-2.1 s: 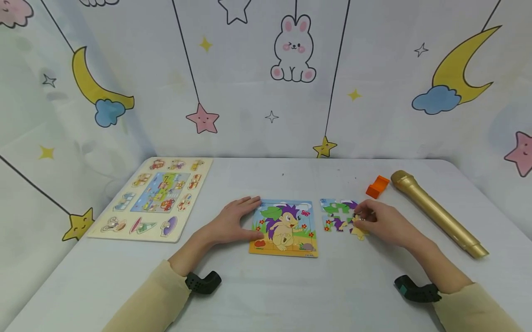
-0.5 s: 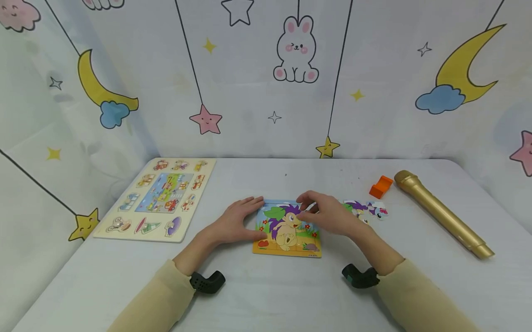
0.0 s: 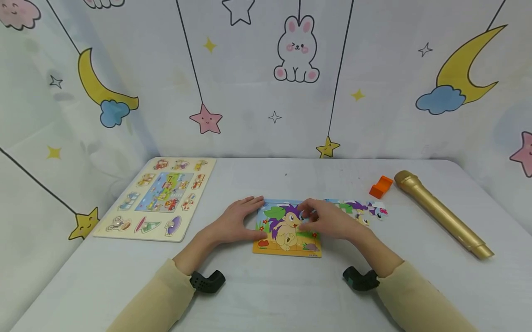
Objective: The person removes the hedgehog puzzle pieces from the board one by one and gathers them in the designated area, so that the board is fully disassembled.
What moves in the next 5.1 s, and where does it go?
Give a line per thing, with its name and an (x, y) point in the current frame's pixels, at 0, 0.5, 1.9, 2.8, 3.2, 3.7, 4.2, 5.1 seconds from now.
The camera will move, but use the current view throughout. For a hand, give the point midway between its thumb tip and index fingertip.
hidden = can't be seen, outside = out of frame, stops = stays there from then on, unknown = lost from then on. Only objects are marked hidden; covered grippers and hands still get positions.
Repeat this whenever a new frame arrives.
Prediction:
jigsaw piece with red flower and hedgehog chin: (306, 227) (306, 226) (307, 220) (317, 210) (356, 215) (384, 226) stops
right hand: (300, 221) (300, 229) (302, 223) (321, 208) (357, 211) (381, 222) (382, 224) (383, 227)

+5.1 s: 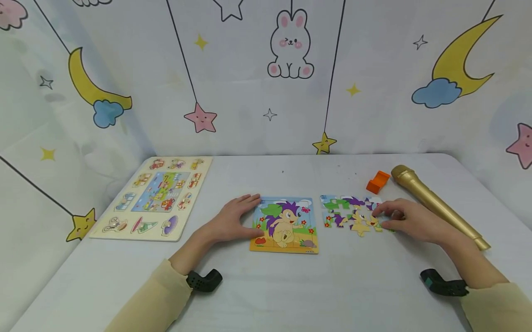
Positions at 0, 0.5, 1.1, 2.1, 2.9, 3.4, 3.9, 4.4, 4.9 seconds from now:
corner jigsaw piece with red apple: (263, 240) (263, 240) (263, 240) (263, 240) (263, 240) (263, 240) (263, 238) (263, 235) (272, 225)
right hand: (379, 223) (380, 215) (333, 198) (278, 223) (265, 228) (263, 236) (264, 234) (264, 227) (275, 215)

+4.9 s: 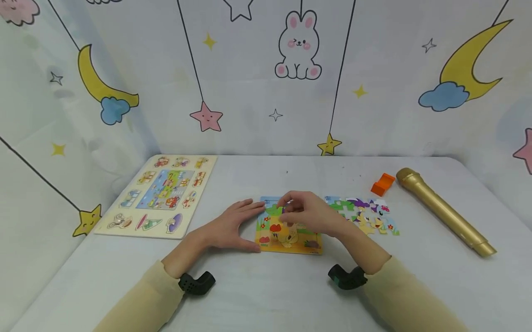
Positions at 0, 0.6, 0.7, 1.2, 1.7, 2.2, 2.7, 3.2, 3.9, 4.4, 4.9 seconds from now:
corner jigsaw piece with red apple: (278, 225) (328, 240) (335, 244) (342, 244) stops
jigsaw piece with hedgehog belly and feet: (288, 241) (288, 241) (288, 241) (288, 241) (288, 241) (288, 241) (288, 241) (288, 241) (288, 236) (287, 234) (291, 229)
right hand: (281, 215) (327, 229) (333, 233) (341, 236) (340, 237) (329, 227) (296, 230) (292, 240) (292, 237) (293, 234) (301, 223)

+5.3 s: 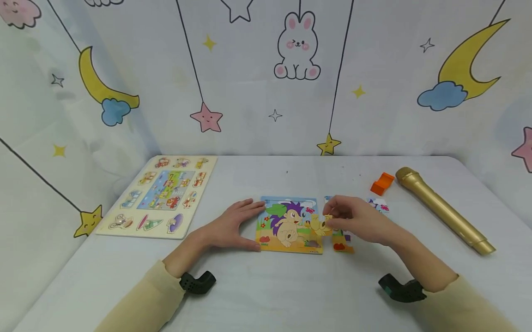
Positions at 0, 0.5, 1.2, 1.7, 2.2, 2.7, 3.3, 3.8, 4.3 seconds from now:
jigsaw piece with hedgehog belly and feet: (321, 227) (367, 245) stops
right hand: (327, 221) (373, 240) (373, 243) (372, 239) (334, 225) (304, 231) (305, 238) (305, 236) (306, 230)

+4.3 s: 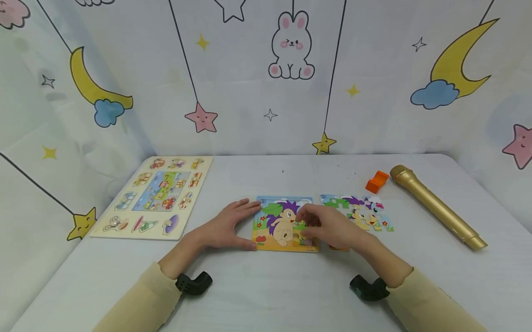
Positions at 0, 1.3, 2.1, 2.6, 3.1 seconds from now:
corner jigsaw piece with purple fruit: (306, 233) (393, 246) stops
right hand: (301, 229) (388, 236) (387, 238) (386, 240) (385, 234)

